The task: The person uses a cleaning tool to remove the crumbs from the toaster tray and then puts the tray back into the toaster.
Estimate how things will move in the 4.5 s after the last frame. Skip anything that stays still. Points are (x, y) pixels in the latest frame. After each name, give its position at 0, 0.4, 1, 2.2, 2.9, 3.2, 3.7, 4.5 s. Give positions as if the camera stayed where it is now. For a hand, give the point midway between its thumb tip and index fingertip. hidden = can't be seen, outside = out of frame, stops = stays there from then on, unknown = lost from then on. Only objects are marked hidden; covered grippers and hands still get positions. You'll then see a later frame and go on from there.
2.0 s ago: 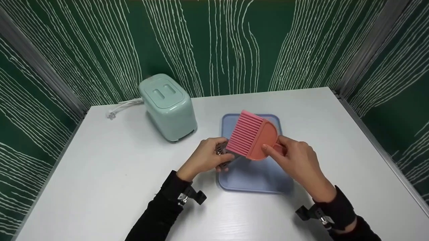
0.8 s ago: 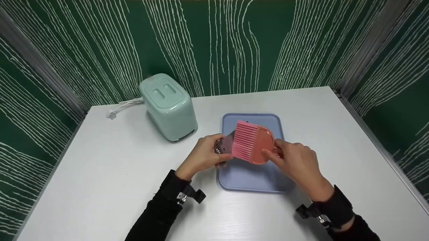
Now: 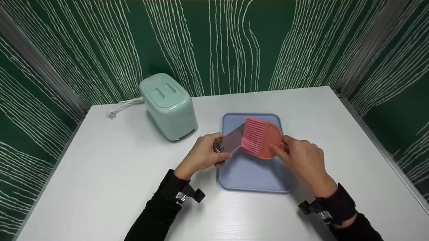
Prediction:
pink hand brush: (266, 139) (271, 137) (277, 133) (276, 128) (275, 133) (275, 135) (271, 146) (259, 170)
right hand: (287, 150) (290, 148) (297, 143) (296, 138) (296, 141) (296, 142) (294, 154) (282, 172)

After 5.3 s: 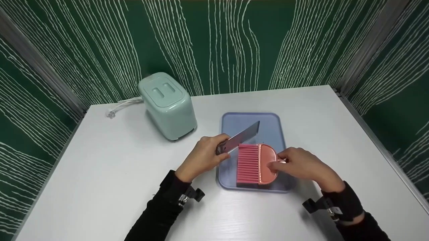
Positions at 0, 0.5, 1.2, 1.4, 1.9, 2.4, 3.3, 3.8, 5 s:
pink hand brush: (263, 164) (269, 158) (274, 153) (274, 152) (274, 150) (275, 151) (275, 150) (276, 149) (277, 147)
right hand: (282, 168) (289, 162) (294, 157) (294, 157) (296, 155) (297, 156) stops

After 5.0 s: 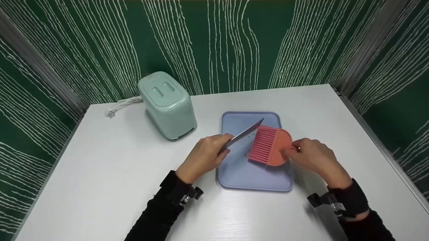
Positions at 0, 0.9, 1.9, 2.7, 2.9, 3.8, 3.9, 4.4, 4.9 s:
pink hand brush: (277, 147) (279, 143) (285, 138) (298, 129) (300, 128) (314, 131) (313, 132) (313, 135) (313, 137)
metal toaster crumb tray: (241, 135) (239, 131) (236, 129) (232, 124) stops
left hand: (239, 144) (240, 142) (238, 140) (236, 136) (235, 136) (234, 135) stops
right hand: (300, 154) (301, 150) (306, 144) (317, 138) (320, 137) (331, 142) stops

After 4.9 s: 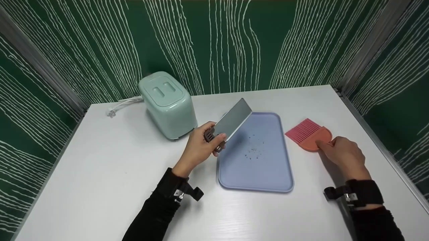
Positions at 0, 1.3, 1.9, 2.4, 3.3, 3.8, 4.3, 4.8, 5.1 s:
metal toaster crumb tray: (230, 123) (230, 122) (233, 121) (238, 121) (254, 131) (257, 133) stops
left hand: (234, 132) (234, 132) (235, 130) (241, 132) (260, 146) (263, 151) (264, 152) (257, 146) (249, 139)
right hand: (332, 145) (331, 147) (322, 134) (300, 134) (266, 147) (259, 148) (260, 147) (264, 144) (263, 144)

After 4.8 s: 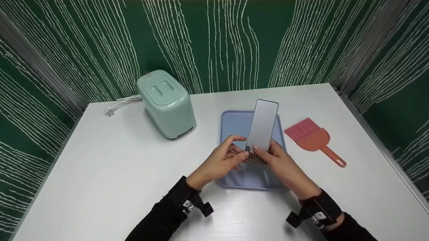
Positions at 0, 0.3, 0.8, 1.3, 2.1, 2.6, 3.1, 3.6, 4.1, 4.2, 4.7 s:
metal toaster crumb tray: (261, 130) (259, 132) (254, 135) (248, 139) (233, 144) (222, 148) (211, 151) (200, 152) (196, 150) stops
left hand: (256, 145) (248, 138) (226, 123) (208, 112) (189, 104) (183, 103) stops
right hand: (263, 143) (262, 142) (260, 146) (258, 154) (249, 155) (240, 159) (229, 160) (216, 160) (210, 158) (209, 158) (206, 156)

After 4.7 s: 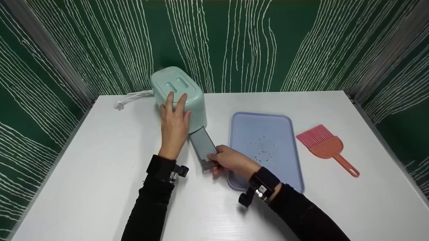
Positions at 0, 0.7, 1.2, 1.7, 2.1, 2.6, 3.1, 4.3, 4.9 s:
metal toaster crumb tray: (204, 148) (202, 146) (201, 144) (201, 143) (201, 143) (201, 142) (201, 141) (200, 137) (199, 136)
right hand: (217, 156) (214, 152) (212, 149) (213, 148) (214, 147) (215, 145) (215, 143) (214, 138) (212, 139)

